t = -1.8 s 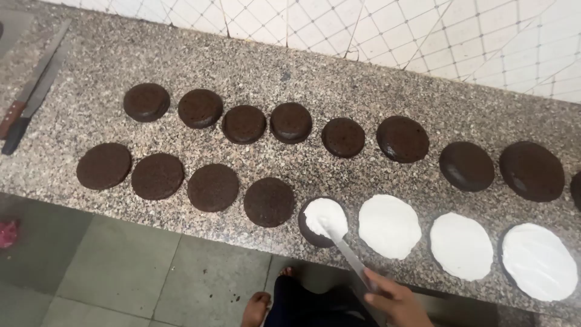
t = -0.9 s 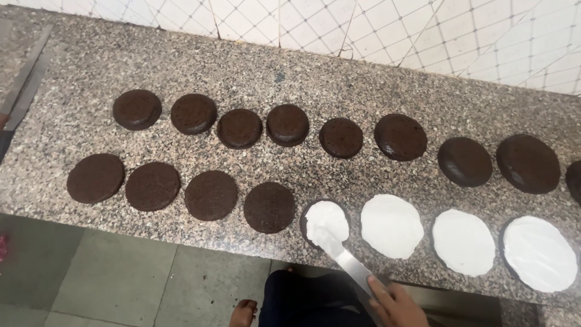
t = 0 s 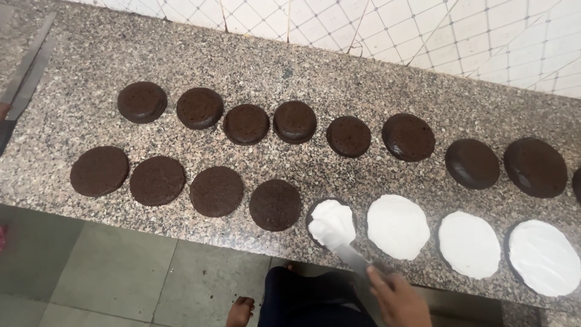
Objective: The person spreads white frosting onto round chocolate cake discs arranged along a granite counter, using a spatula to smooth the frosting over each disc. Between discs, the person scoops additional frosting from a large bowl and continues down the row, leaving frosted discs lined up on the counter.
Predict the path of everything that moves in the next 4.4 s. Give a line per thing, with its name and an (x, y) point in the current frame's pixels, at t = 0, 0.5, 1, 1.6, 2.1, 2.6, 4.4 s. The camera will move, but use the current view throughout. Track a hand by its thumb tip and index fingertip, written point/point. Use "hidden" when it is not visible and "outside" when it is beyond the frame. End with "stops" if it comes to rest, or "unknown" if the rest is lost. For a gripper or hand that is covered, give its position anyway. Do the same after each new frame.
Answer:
metal icing spatula with dark handle: (362, 268) (360, 242) (358, 252) (360, 262) (361, 269) (363, 267) (345, 294)
left hand: (252, 296)/(254, 299) (252, 300)/(253, 304) (195, 265)/(198, 265) (166, 203)/(142, 209) (169, 202)/(148, 206) stops
right hand: (375, 292)/(371, 267) (366, 269)/(367, 246) (365, 280)/(361, 253) unknown

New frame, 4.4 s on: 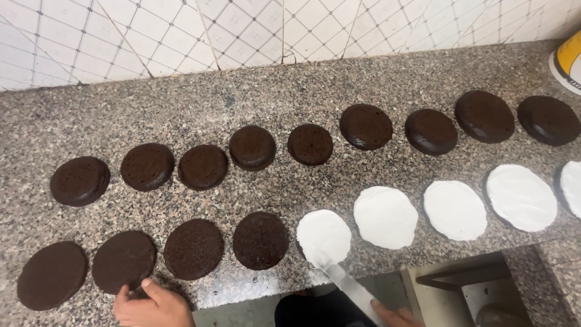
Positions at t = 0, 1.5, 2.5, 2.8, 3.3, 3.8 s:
metal icing spatula with dark handle: (361, 298) (361, 270) (363, 264) (361, 269) (369, 266) (388, 252)
right hand: (388, 314)/(385, 305) (389, 304)/(369, 277) (378, 293)/(370, 267) (385, 295)/(369, 273) (381, 303)/(382, 279) (398, 280)/(395, 254)

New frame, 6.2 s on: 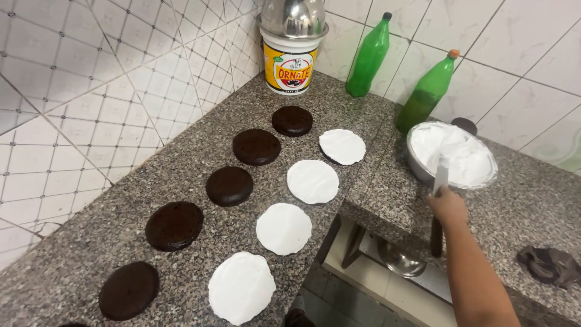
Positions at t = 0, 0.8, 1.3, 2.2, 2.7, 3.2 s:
metal icing spatula with dark handle: (439, 193) (454, 223) (296, 288) outside outside outside
right hand: (427, 198)/(437, 197) (457, 229)/(451, 226) (317, 313)/(301, 282) outside outside outside

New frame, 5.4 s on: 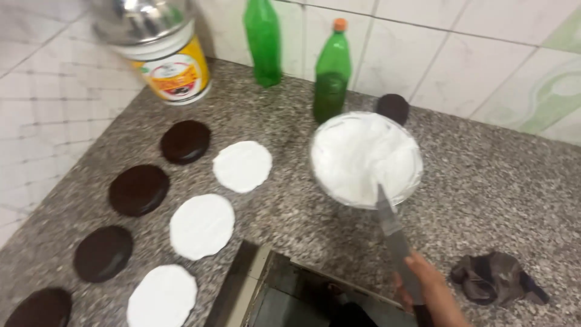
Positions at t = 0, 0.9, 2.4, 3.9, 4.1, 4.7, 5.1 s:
metal icing spatula with dark handle: (398, 245) hidden (416, 192) (313, 262) (284, 308) outside outside

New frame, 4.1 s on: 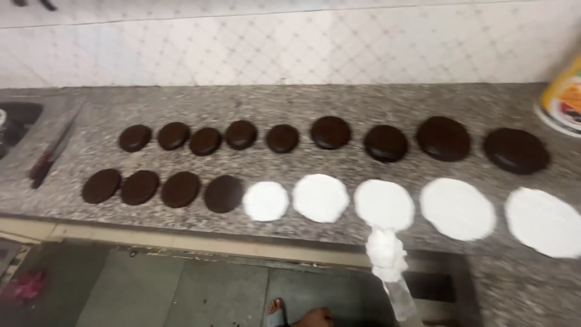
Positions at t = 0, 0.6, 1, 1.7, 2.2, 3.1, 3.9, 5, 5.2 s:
metal icing spatula with dark handle: (405, 311) (249, 215) (245, 222) (262, 219) (257, 223) (269, 229) (266, 235) (256, 223) (256, 224)
right hand: (409, 318)/(398, 299) (251, 239)/(253, 214) (247, 243)/(247, 219) (260, 242)/(266, 218) (258, 247)/(262, 228) (273, 253)/(273, 229) (269, 259)/(267, 241) (261, 243)/(256, 222) (261, 246)/(262, 227)

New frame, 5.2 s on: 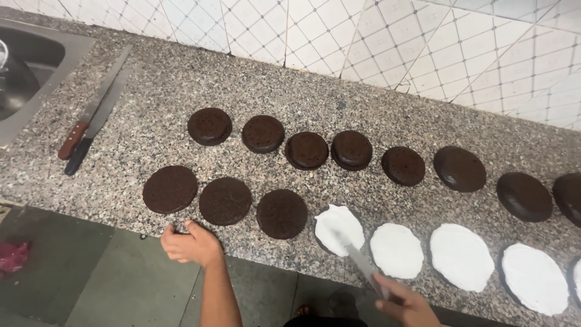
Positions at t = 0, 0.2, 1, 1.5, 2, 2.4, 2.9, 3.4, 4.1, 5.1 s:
metal icing spatula with dark handle: (368, 271) (366, 254) (371, 267) (376, 262) (381, 266) (377, 274) (364, 286) (368, 285) (383, 271) (371, 273)
right hand: (379, 304)/(375, 276) (368, 281)/(369, 258) (383, 298)/(376, 270) (382, 291)/(378, 262) (389, 299)/(385, 267) (383, 305)/(381, 272) (369, 324)/(374, 297) (394, 321)/(379, 296) (393, 306)/(389, 277) (382, 305)/(378, 275)

